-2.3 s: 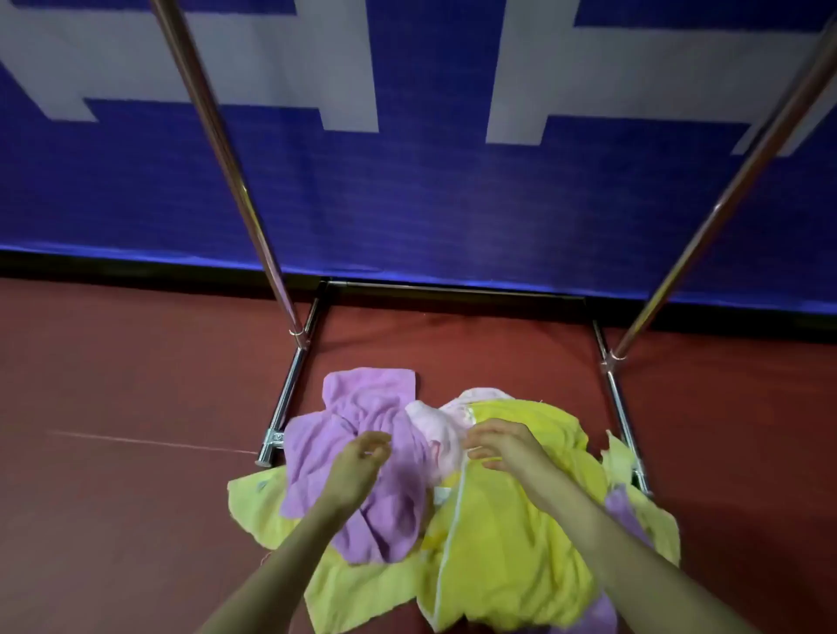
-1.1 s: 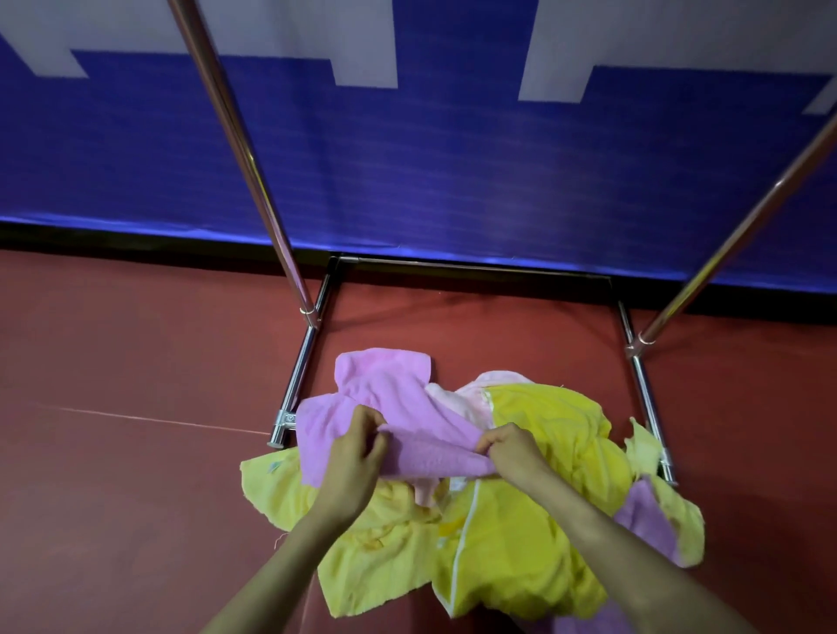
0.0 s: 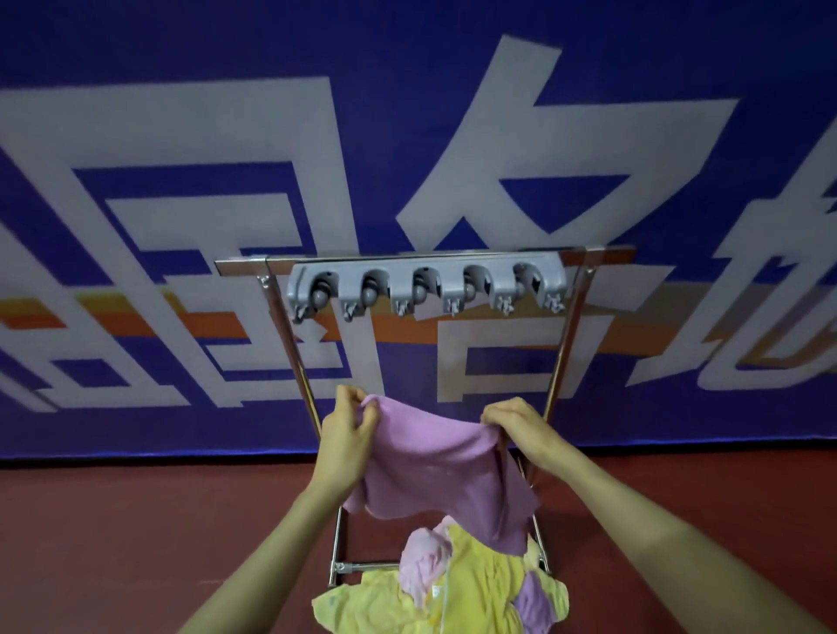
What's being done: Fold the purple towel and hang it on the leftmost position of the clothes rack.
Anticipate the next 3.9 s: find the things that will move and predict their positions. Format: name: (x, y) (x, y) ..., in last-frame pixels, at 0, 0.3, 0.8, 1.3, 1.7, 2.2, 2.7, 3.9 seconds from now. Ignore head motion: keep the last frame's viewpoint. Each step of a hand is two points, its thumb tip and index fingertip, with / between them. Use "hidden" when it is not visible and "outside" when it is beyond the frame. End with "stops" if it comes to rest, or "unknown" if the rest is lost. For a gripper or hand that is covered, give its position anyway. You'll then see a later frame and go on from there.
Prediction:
purple towel: (438, 468) (408, 459) (430, 476) (442, 517) (427, 500) (475, 458) (418, 542) (449, 522)
left hand: (371, 400)/(367, 407) (368, 376)/(358, 386) (400, 366)/(393, 373) (431, 379)/(416, 381) (406, 485)/(372, 482) (360, 476)/(360, 485) (413, 387)/(429, 405) (345, 475)/(327, 494)
right hand: (481, 418)/(504, 433) (465, 438)/(498, 433) (482, 433)/(484, 422) (468, 435)/(486, 427) (449, 393)/(450, 400) (511, 321)/(513, 323) (494, 471)/(487, 461) (518, 385)/(538, 386)

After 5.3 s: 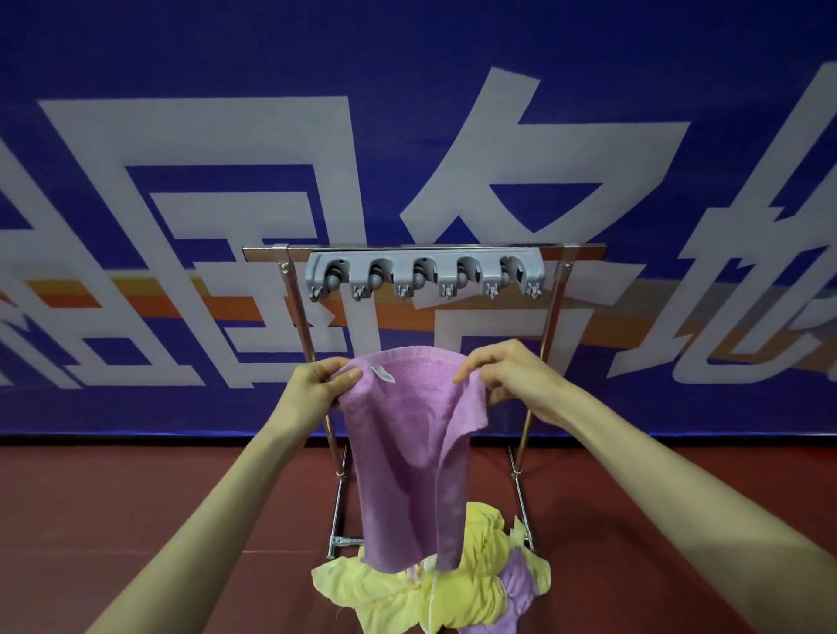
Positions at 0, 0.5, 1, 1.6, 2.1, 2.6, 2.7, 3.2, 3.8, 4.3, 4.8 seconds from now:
purple towel: (411, 451) (411, 440) (406, 467) (421, 494) (401, 466) (386, 472) (390, 472) (422, 466) (412, 447) (405, 457) (408, 458)
left hand: (358, 372)/(369, 377) (366, 363)/(382, 369) (388, 376)/(407, 364) (402, 408)/(415, 379) (378, 386)/(387, 381) (370, 397)/(377, 390) (366, 391)/(373, 385) (367, 400)/(359, 399) (365, 363)/(351, 359) (379, 367)/(364, 365) (392, 369)/(377, 369)
right hand: (492, 383)/(459, 386) (488, 380)/(442, 382) (413, 375)/(418, 377) (403, 382)/(420, 391) (418, 442)/(410, 406) (437, 389)/(436, 388) (435, 387)/(439, 382) (439, 378)/(444, 377) (452, 391)/(423, 391) (467, 400)/(426, 405) (420, 386)/(426, 380)

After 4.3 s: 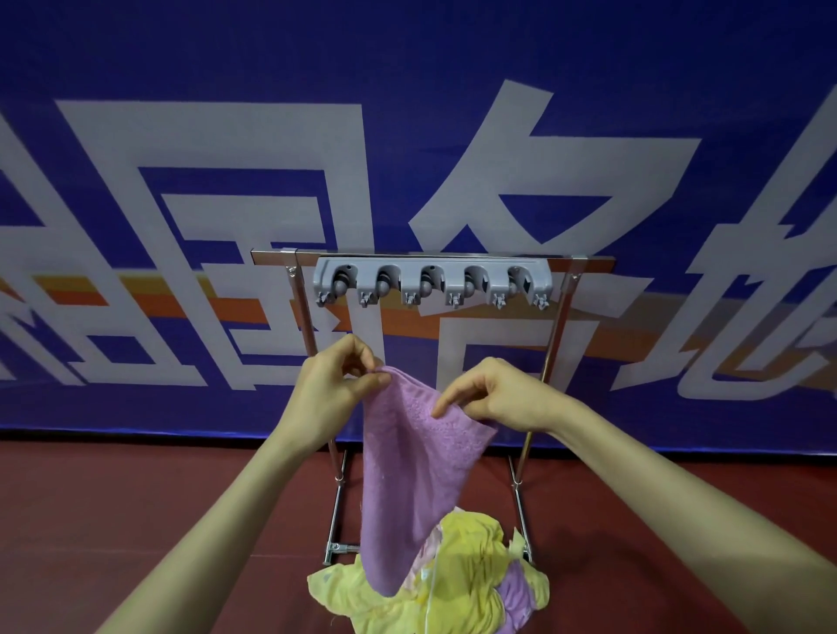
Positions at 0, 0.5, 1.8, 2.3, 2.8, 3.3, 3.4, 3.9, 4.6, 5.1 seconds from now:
purple towel: (411, 468) (415, 469) (430, 383) (454, 351) (420, 388) (409, 436) (420, 438) (385, 401) (336, 347) (352, 367)
left hand: (386, 376)/(372, 373) (400, 379)/(385, 378) (432, 436)/(428, 417) (421, 448)/(424, 456) (426, 351)/(430, 369) (460, 367)/(465, 377) (450, 373)/(449, 383) (377, 345)/(372, 360) (310, 279)/(317, 290) (313, 297)/(305, 299)
right hand: (474, 412)/(433, 415) (428, 396)/(434, 390) (457, 239)/(433, 233) (519, 196)/(503, 172) (514, 305)/(492, 287) (476, 385)/(451, 391) (466, 386)/(460, 394) (410, 342)/(409, 354) (350, 287)/(340, 288) (336, 303)/(334, 303)

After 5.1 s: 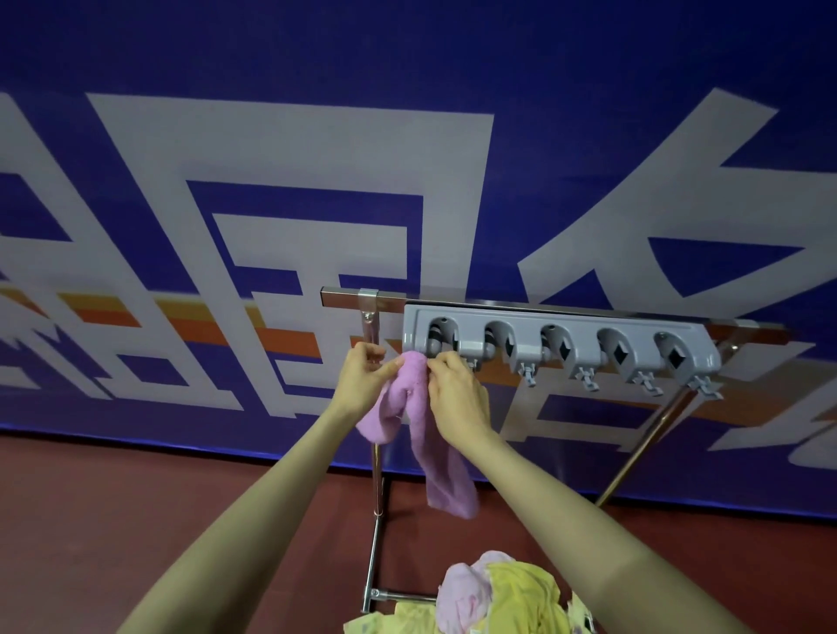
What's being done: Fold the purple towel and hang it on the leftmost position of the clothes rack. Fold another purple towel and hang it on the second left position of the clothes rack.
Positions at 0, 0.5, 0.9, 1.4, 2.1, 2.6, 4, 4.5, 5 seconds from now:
purple towel: (416, 416) (414, 431) (387, 392) stops
purple towel: outside outside outside outside outside outside outside (494, 632) (511, 633)
left hand: (400, 359)/(387, 359) (397, 397)/(419, 401) (398, 479)/(410, 480) (492, 514)/(510, 509) (459, 560)/(476, 561) (461, 598)/(473, 602) (499, 622)/(500, 607) (465, 601)/(473, 603) (482, 581)/(492, 579)
right hand: (433, 372)/(426, 367) (429, 397)/(414, 393) (479, 452)/(466, 450) (627, 515)/(608, 518) (550, 564)/(537, 566) (529, 613)/(523, 612) (508, 586)/(515, 584) (512, 568)/(521, 570) (538, 557)/(541, 538)

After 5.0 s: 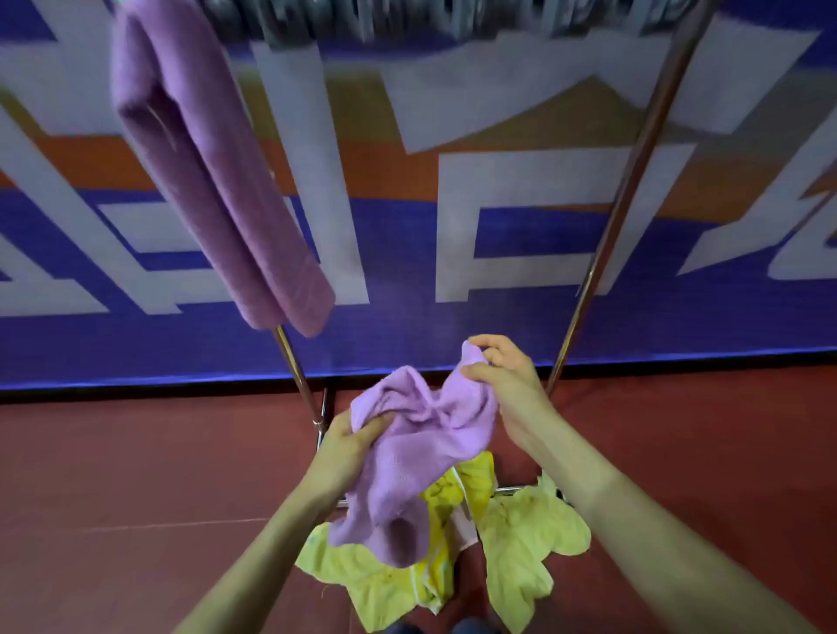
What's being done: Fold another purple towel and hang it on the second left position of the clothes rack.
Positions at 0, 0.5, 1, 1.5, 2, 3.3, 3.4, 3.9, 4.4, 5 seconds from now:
purple towel: (412, 451) (364, 121) hidden hidden hidden hidden hidden hidden hidden hidden
left hand: (390, 416)/(400, 407) (280, 211)/(306, 153) (461, 81)/(446, 89) unknown
right hand: (464, 374)/(465, 347) (530, 129)/(527, 57) outside outside outside (495, 149)/(562, 123) (519, 136)/(576, 109) (577, 141)/(582, 140) outside outside

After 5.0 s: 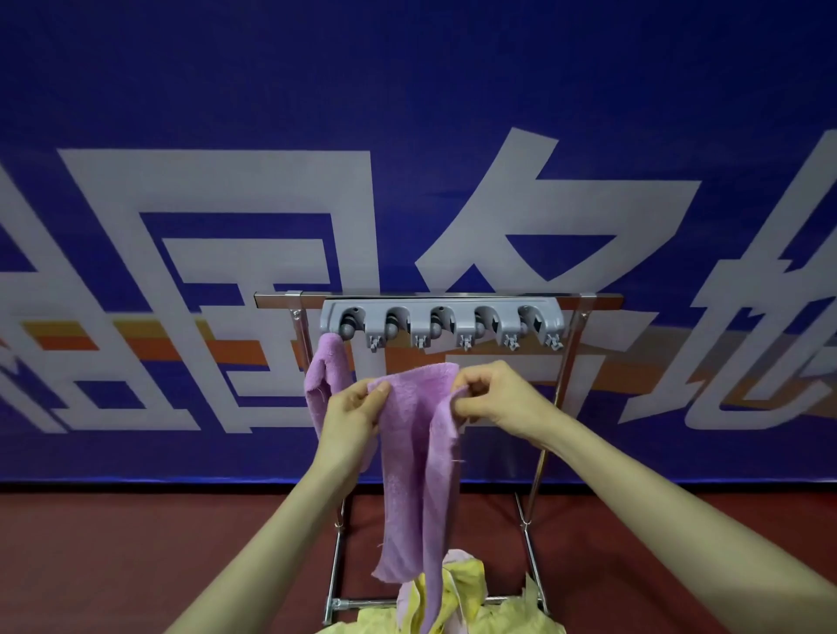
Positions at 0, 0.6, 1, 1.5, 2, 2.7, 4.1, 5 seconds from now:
purple towel: (421, 471) (424, 502) (417, 501) (417, 485) (452, 472) (410, 489) (419, 459) (445, 394)
left hand: (388, 387)/(404, 392) (402, 412)/(421, 408) (391, 399)/(412, 403) (372, 396)/(387, 398) (373, 387)/(382, 390) (393, 387)/(404, 389) (418, 391)/(395, 376) (442, 502)/(436, 490)
right hand: (450, 412)/(451, 413) (413, 400)/(429, 414) (460, 441)/(470, 445) (473, 420)/(487, 427) (480, 438)/(440, 428) (463, 442)/(448, 436) (425, 341)/(440, 344) (475, 195)/(496, 197)

